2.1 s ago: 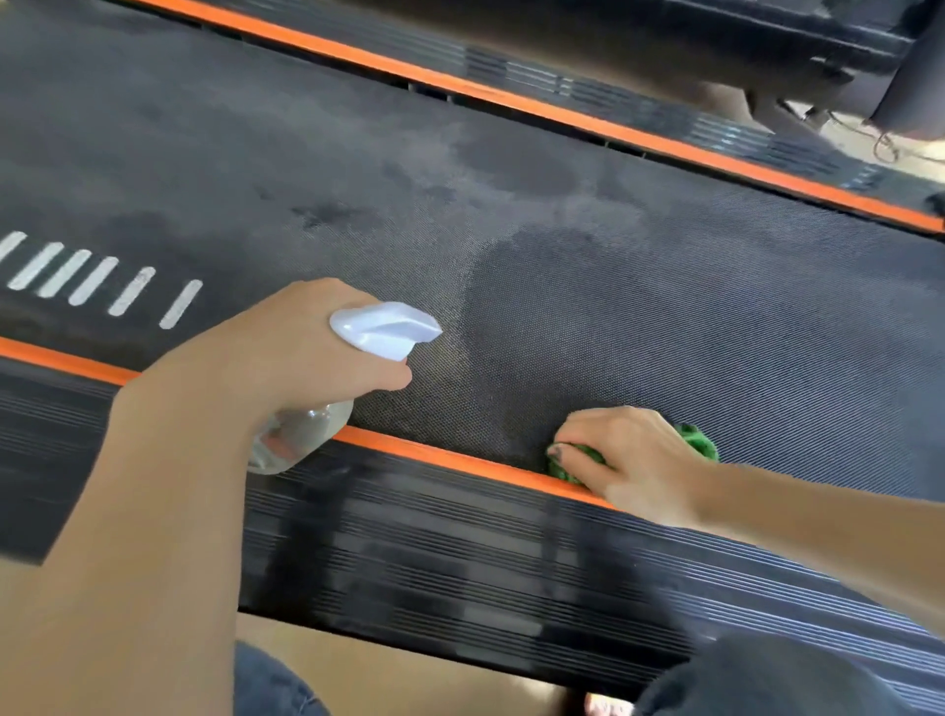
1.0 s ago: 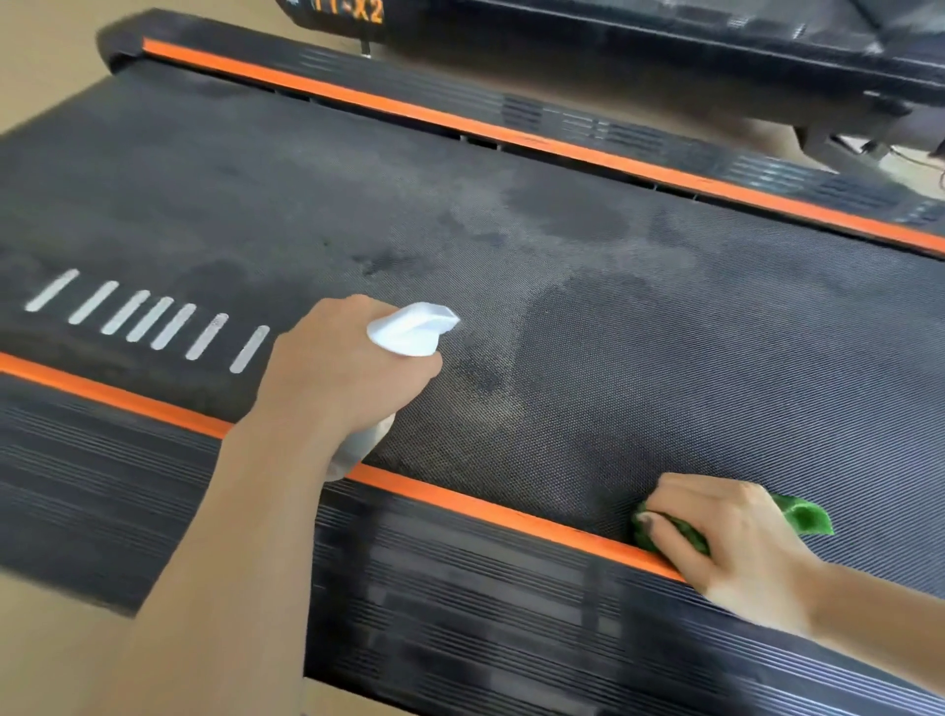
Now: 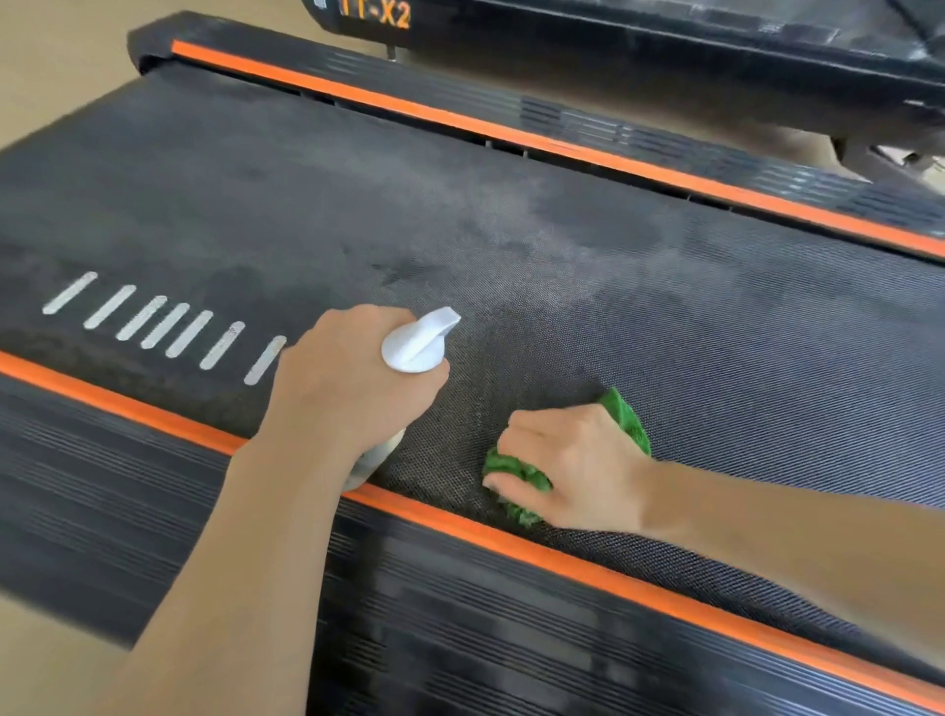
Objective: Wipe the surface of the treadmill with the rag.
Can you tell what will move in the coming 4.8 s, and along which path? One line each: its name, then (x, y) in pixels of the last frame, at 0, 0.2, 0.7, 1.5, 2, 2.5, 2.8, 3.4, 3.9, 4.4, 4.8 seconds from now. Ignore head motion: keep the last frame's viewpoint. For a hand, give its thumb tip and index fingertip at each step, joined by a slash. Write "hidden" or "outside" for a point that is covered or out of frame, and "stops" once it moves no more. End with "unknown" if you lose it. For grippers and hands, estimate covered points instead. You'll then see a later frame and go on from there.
clear spray bottle with white nozzle: (387, 406) (384, 407) (405, 412) (376, 400) (389, 400) (392, 396) (398, 416) (347, 428) (346, 420) (337, 408) (335, 398)
green rag: (561, 461) (563, 331) (546, 459) (577, 398) (542, 388) (577, 355) (522, 460) (510, 478) (486, 486) (485, 377) (594, 515)
left hand: (443, 344)/(417, 365) (438, 350)/(416, 366) (455, 354)/(424, 380) (432, 347)/(406, 364) (446, 347)/(411, 368) (447, 336)/(412, 359) (452, 361)/(414, 382) (405, 382)/(367, 401) (399, 361)/(355, 384) (382, 342)/(355, 369) (376, 323)/(360, 356)
right hand: (489, 472)/(519, 467) (535, 301)/(555, 311) (486, 459)/(512, 459) (625, 346)/(621, 342) (523, 371)/(551, 359) (564, 337)/(583, 331) (507, 437)/(519, 423) (494, 467)/(511, 454) (467, 458)/(487, 450) (473, 358)/(491, 352) (578, 493)/(600, 489)

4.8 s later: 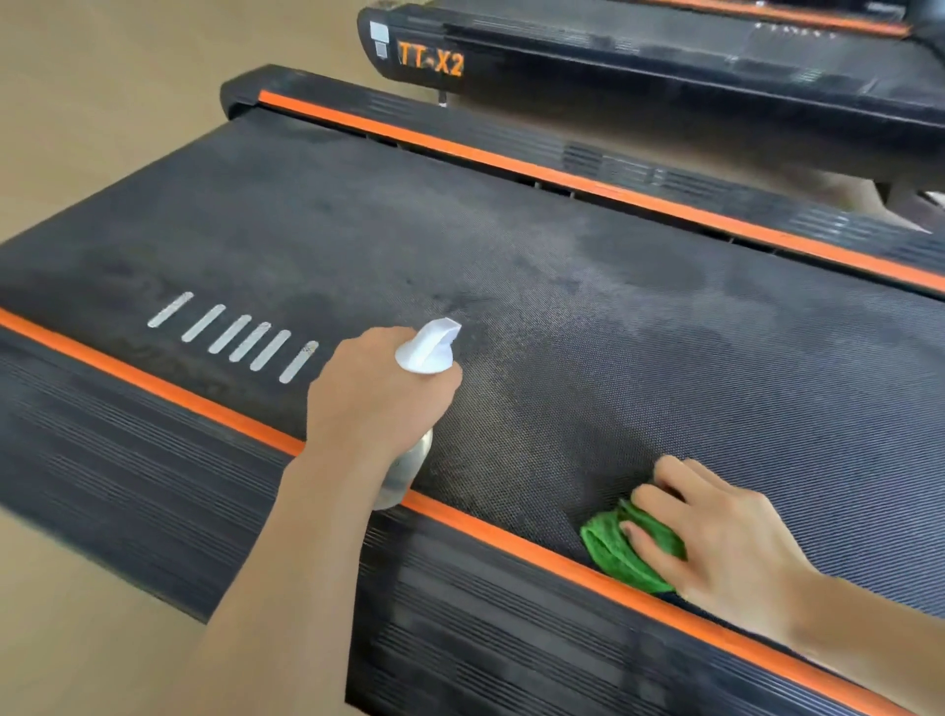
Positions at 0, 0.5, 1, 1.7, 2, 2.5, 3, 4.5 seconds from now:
clear spray bottle with white nozzle: (409, 416) (437, 404) (338, 449) (328, 417) (342, 419) (357, 424) (331, 507) (284, 462)
green rag: (644, 543) (639, 543) (600, 492) (486, 491) (483, 355) (539, 506) (538, 504) (409, 402)
left hand: (448, 350)/(432, 379) (473, 346)/(459, 366) (387, 390)/(367, 400) (366, 359)/(354, 377) (376, 358)/(356, 382) (395, 366)/(382, 381) (394, 471)/(365, 455) (356, 401)/(337, 408)
right hand: (628, 521)/(649, 519) (627, 517)/(642, 515) (588, 461)/(606, 462) (467, 465)/(490, 460) (470, 332)/(486, 332) (514, 483)/(541, 476) (519, 475)/(544, 475) (395, 379)/(413, 373)

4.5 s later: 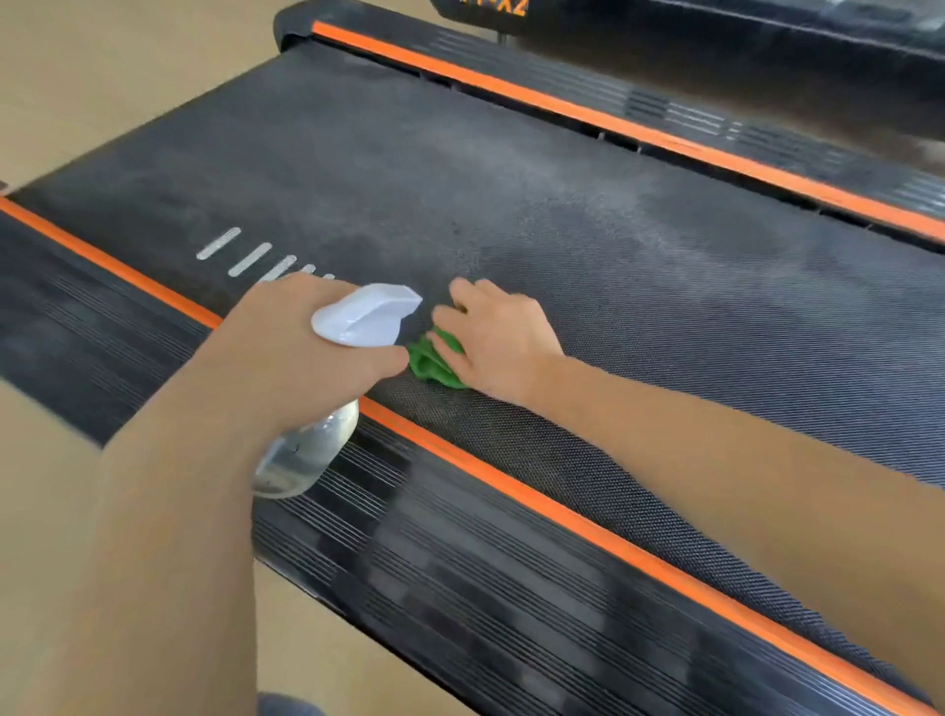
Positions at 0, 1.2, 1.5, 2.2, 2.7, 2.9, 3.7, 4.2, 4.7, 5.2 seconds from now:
clear spray bottle with white nozzle: (325, 399) (343, 392) (351, 395) (374, 390) (343, 387) (364, 389) (333, 391) (305, 404) (311, 396) (292, 415)
green rag: (450, 356) (636, 499) (480, 331) (693, 425) (566, 266) (723, 412) (655, 358) (417, 261) (555, 410) (532, 297)
left hand: (402, 344)/(381, 349) (407, 349)/(389, 343) (416, 350)/(395, 344) (442, 350)/(428, 344) (420, 338)/(416, 327) (429, 344)/(410, 340) (396, 346)/(372, 342) (375, 357)/(349, 346) (369, 351)/(341, 350) (357, 369)/(333, 364)
right hand: (438, 330)/(456, 326) (609, 485)/(630, 484) (464, 303)/(482, 304) (684, 373)/(697, 383) (564, 213)/(568, 246) (690, 364)/(711, 391) (630, 303)/(650, 336) (412, 242)/(405, 258) (541, 350)/(550, 374) (511, 236)/(531, 274)

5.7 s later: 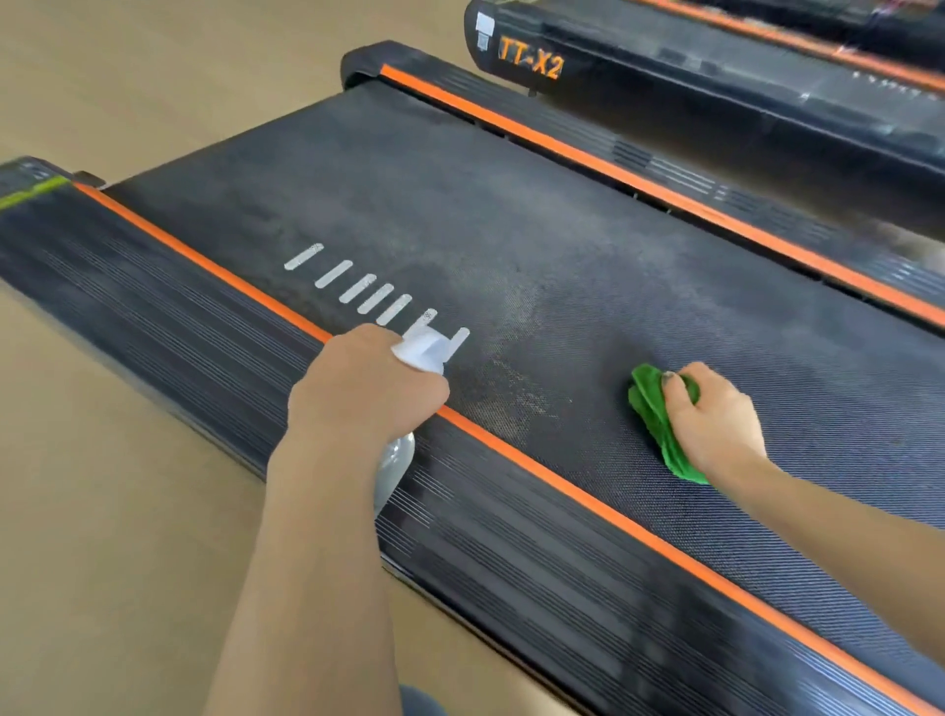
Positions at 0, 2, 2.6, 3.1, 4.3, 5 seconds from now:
clear spray bottle with white nozzle: (394, 422) (390, 359) (396, 341) (385, 352) stops
green rag: (666, 421) (491, 301) (529, 394) (507, 300) (491, 266) (467, 298)
left hand: (434, 373)/(422, 382) (449, 304)/(428, 313) (431, 290)/(406, 307) (421, 286)/(418, 280) (423, 298)/(410, 308) (424, 300)/(407, 310)
right hand: (670, 374)/(671, 395) (474, 281)/(489, 288) (515, 396)/(513, 376) (487, 292)/(502, 290) (483, 244)/(498, 247) (454, 279)/(468, 285)

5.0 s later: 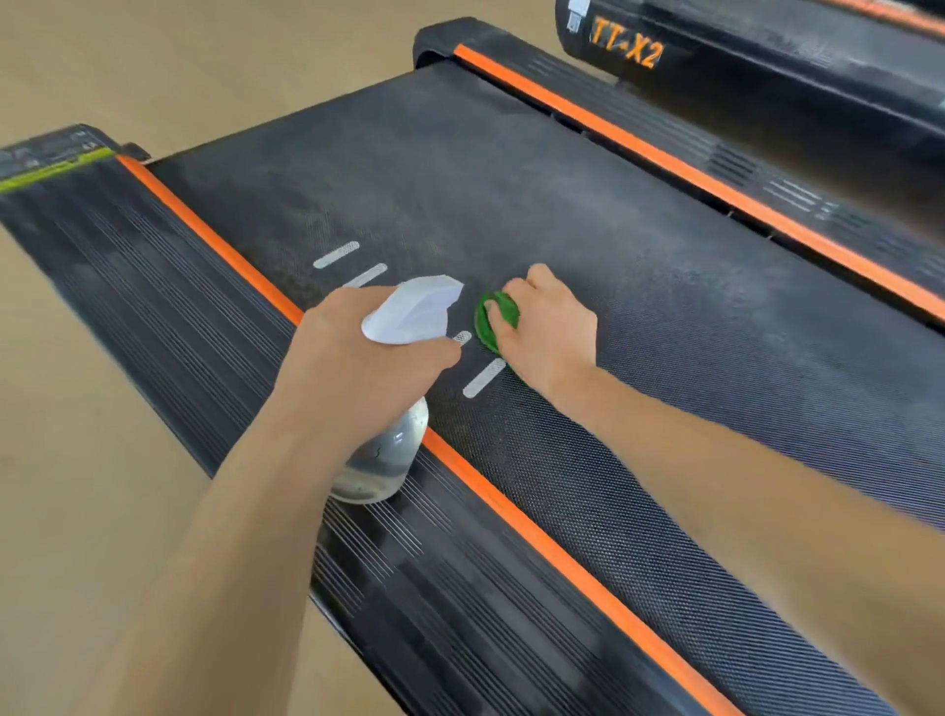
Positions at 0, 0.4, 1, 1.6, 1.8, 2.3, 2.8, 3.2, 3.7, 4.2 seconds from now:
clear spray bottle with white nozzle: (387, 394) (381, 397) (368, 396) (362, 401) (349, 399) (355, 424) (338, 395) (308, 373) (291, 375) (286, 360)
green rag: (508, 322) (576, 506) (487, 402) (498, 363) (544, 474) (501, 335) (520, 325) (504, 368) (478, 422) (476, 413)
left hand: (446, 337)/(425, 346) (433, 338)/(386, 351) (423, 335)/(400, 348) (411, 343)/(375, 352) (396, 345)/(366, 350) (425, 372)/(408, 369) (415, 333)/(395, 332) (370, 315)/(339, 325) (340, 318)/(319, 329) (353, 315)/(292, 318)
right hand: (495, 299)/(512, 307) (561, 527)/(546, 520) (478, 399)/(477, 384) (481, 349)/(494, 339) (524, 477)/(545, 465) (483, 321)/(504, 329) (504, 300)/(525, 315) (488, 342)/(513, 352) (460, 399)/(484, 412) (468, 386)/(484, 402)

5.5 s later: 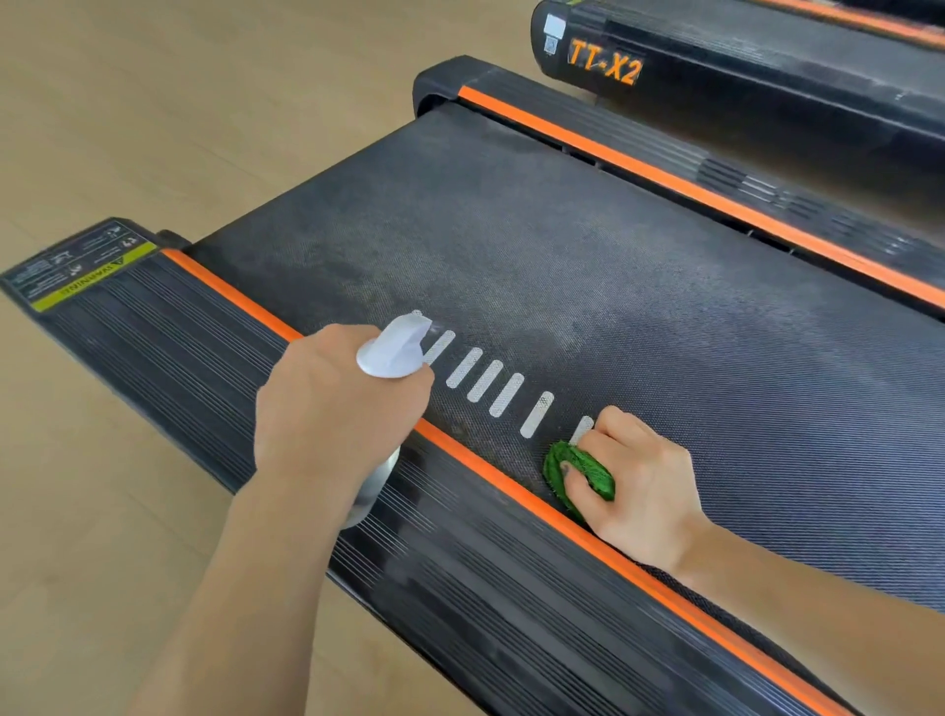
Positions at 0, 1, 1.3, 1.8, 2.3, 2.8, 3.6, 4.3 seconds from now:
clear spray bottle with white nozzle: (371, 424) (362, 420) (381, 417) (385, 427) (389, 427) (399, 437) stops
green rag: (583, 478) (577, 472) (553, 356) (558, 390) (551, 425) (565, 378) (571, 447) (571, 405)
left hand: (414, 353)/(393, 384) (409, 348)/(380, 379) (421, 350)/(390, 381) (422, 354)/(396, 385) (419, 354)/(399, 388) (434, 362)/(413, 395) stops
right hand: (575, 454)/(591, 468) (557, 451)/(586, 459) (538, 329)/(560, 350) (543, 363)/(568, 386) (534, 406)/(562, 428) (554, 355)/(572, 383) (568, 467)/(555, 425) (553, 376)/(551, 372)

